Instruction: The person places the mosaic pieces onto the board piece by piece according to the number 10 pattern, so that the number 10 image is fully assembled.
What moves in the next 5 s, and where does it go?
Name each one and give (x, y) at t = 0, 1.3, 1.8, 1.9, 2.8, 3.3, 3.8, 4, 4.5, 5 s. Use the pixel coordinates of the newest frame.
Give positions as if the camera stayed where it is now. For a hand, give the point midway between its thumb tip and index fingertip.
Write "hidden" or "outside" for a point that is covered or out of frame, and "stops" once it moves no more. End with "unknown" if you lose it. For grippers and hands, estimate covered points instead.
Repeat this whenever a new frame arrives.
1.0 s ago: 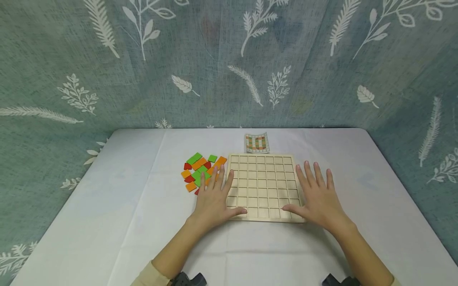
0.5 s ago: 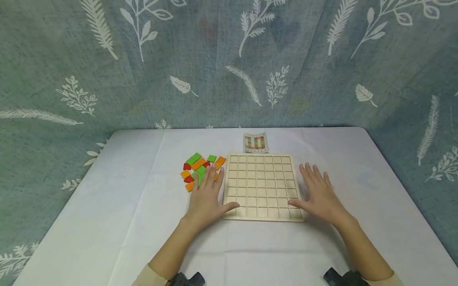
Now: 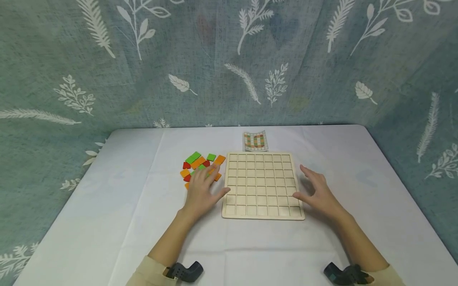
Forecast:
orange square tile: (218, 177) (219, 175) (231, 169) (231, 167) (234, 165) stops
orange square tile: hidden hidden hidden hidden (210, 183) (210, 183) (210, 182) (211, 182) (217, 176) (232, 173)
left hand: (216, 177) (210, 176) (221, 169) (222, 168) (219, 162) (207, 172) (202, 179) (203, 180) (210, 176) (225, 173)

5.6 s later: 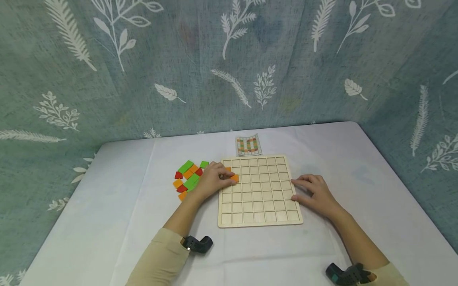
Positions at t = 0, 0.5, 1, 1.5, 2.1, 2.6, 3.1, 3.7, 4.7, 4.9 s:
orange square tile: (204, 178) (204, 178) (204, 178) (204, 178) (207, 180) (208, 182) (220, 187) (234, 194) stops
left hand: (227, 178) (228, 178) (213, 177) (197, 177) (198, 180) (200, 182) (213, 188) (227, 194) (226, 194) (222, 187)

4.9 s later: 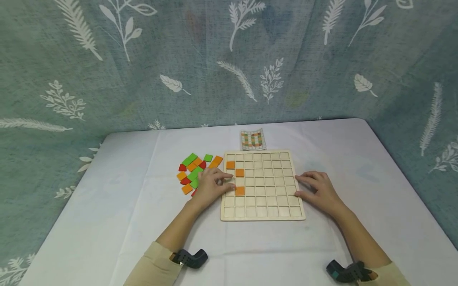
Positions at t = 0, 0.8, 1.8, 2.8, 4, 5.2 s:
orange square tile: (214, 164) (214, 165) (217, 177) (226, 191) (229, 201) (229, 200)
left hand: (225, 181) (207, 165) (209, 178) (217, 193) (221, 194) (210, 160)

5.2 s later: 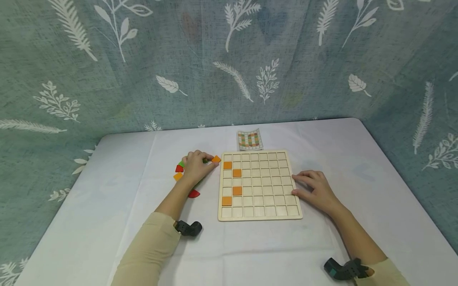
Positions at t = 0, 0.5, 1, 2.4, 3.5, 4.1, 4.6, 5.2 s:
orange square tile: (216, 160) (216, 166) (214, 170) (244, 192) (248, 200) stops
left hand: (207, 161) (206, 168) (205, 171) (235, 193) (230, 199) (207, 197) (187, 193) (193, 196)

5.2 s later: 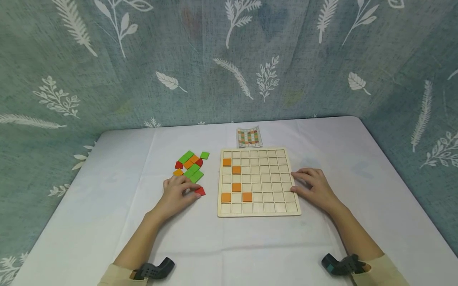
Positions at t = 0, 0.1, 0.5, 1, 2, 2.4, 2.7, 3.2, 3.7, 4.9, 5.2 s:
red quarter-circle tile: (200, 191) (201, 192) (203, 192) (214, 190) (249, 196) (258, 197) stops
left hand: (192, 192) (195, 193) (199, 194) (211, 192) (246, 197) (254, 198) (253, 197) (245, 194) (221, 188) (173, 188) (174, 189)

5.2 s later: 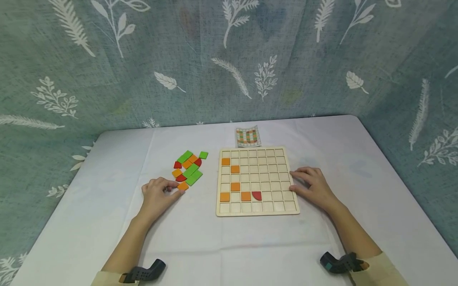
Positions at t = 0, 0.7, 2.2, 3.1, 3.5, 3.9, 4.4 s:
orange square tile: (183, 187) (200, 185) (262, 195) (267, 196) stops
left hand: (173, 189) (190, 188) (251, 196) (256, 197) (256, 196) (255, 195) (238, 190)

